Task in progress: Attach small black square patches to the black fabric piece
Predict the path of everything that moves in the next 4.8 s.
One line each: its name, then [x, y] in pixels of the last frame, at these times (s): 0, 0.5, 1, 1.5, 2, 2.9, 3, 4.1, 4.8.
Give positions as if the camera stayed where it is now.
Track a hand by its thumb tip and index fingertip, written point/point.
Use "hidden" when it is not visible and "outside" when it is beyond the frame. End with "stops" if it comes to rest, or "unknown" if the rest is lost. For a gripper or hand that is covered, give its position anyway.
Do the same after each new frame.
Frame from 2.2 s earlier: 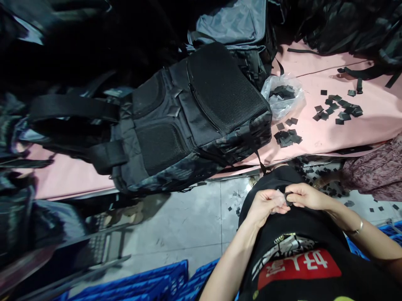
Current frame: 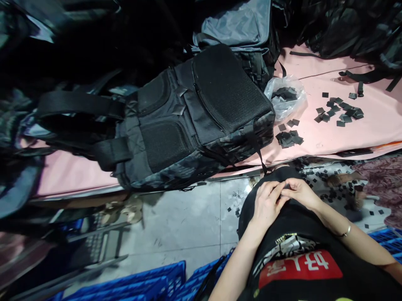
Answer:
small black square patch with clear backing: [283, 187] [284, 190] [284, 190] [284, 194] [284, 195] [279, 195] [281, 197] stops
left hand: [286, 197]/[286, 183] [281, 194]/[281, 188] [282, 193]/[283, 192] [284, 197]/[283, 196] [284, 198]/[284, 199] [276, 196]/[277, 197] [278, 199]/[279, 198] [280, 198]/[282, 200] [282, 199]/[283, 201]
right hand: [281, 191]/[283, 192] [283, 186]/[281, 190] [283, 190]/[279, 186] [283, 193]/[278, 192] [283, 196]/[278, 194] [284, 194]/[281, 194] [282, 196]/[278, 197] [283, 197]/[284, 204] [287, 198]/[284, 205]

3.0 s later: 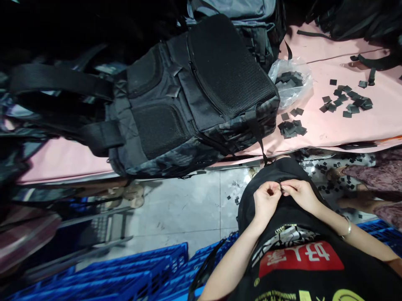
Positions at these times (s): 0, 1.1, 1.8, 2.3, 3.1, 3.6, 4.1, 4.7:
small black square patch with clear backing: [281, 188] [283, 188] [283, 190] [282, 191] [286, 192] [286, 194] [283, 187] [264, 175]
left hand: [278, 189]/[279, 189] [280, 189]/[281, 191] [282, 189]/[282, 192] [280, 193]/[281, 194] [283, 192]/[283, 193] [285, 191]/[284, 194] [283, 191]/[285, 187] [264, 175]/[264, 179]
right hand: [282, 187]/[278, 188] [283, 188]/[284, 195] [287, 189]/[284, 195] [288, 193]/[285, 198] [289, 192]/[285, 196] [291, 193]/[287, 199] [289, 190]/[286, 193] [308, 174]/[309, 179]

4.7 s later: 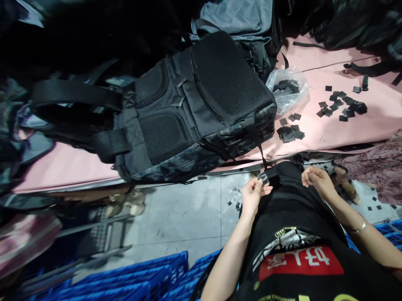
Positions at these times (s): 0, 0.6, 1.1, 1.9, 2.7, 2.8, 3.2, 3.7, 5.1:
small black square patch with clear backing: [264, 179] [281, 180] [282, 173] [275, 181] [276, 187] [276, 188] [277, 190] [276, 187] [275, 193]
left hand: [265, 178]/[265, 182] [277, 181]/[276, 182] [275, 174]/[273, 174] [273, 183]/[274, 181] [275, 190]/[276, 189] [275, 190]/[276, 189] [276, 191]/[277, 193] [275, 188]/[274, 191] [275, 193]/[275, 196]
right hand: [307, 177]/[308, 182] [289, 175]/[291, 177] [287, 172]/[292, 177] [273, 179]/[276, 180] [276, 186]/[273, 187] [275, 186]/[273, 188] [276, 188]/[272, 189] [278, 184]/[276, 176] [278, 195]/[271, 190]

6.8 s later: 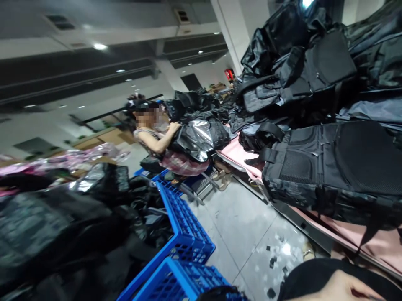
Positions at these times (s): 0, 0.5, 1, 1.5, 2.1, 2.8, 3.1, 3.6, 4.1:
small black square patch with clear backing: hidden hidden hidden outside outside outside [378, 299] [378, 296] [382, 299]
left hand: outside [373, 280]/[372, 272] outside outside outside outside outside [364, 299]/outside outside

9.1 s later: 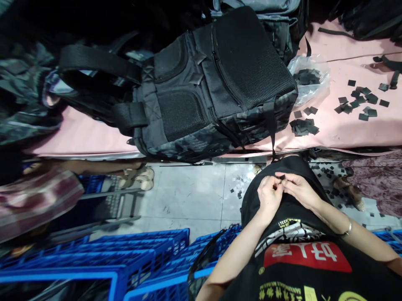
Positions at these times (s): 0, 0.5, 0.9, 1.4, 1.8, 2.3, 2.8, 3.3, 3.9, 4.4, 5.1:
small black square patch with clear backing: [281, 179] [283, 178] [283, 180] [282, 182] [283, 183] [282, 183] [283, 185] [285, 188] [284, 188] [283, 186] [283, 185]
left hand: [279, 184]/[280, 189] [282, 185]/[283, 181] [284, 185]/[283, 184] [284, 188]/[283, 186] [284, 190]/[284, 188] [281, 188]/[280, 188] [281, 188]/[281, 187] [282, 190]/[283, 192] [280, 189]/[283, 190] [280, 188]/[282, 188] [281, 188]/[284, 185]
right hand: [282, 182]/[276, 176] [283, 181]/[278, 172] [284, 182]/[279, 170] [284, 185]/[276, 175] [284, 187]/[276, 179] [286, 185]/[281, 174] [288, 184]/[284, 185] [286, 187]/[284, 187] [286, 186]/[281, 186] [284, 184]/[282, 185] [283, 183]/[283, 182]

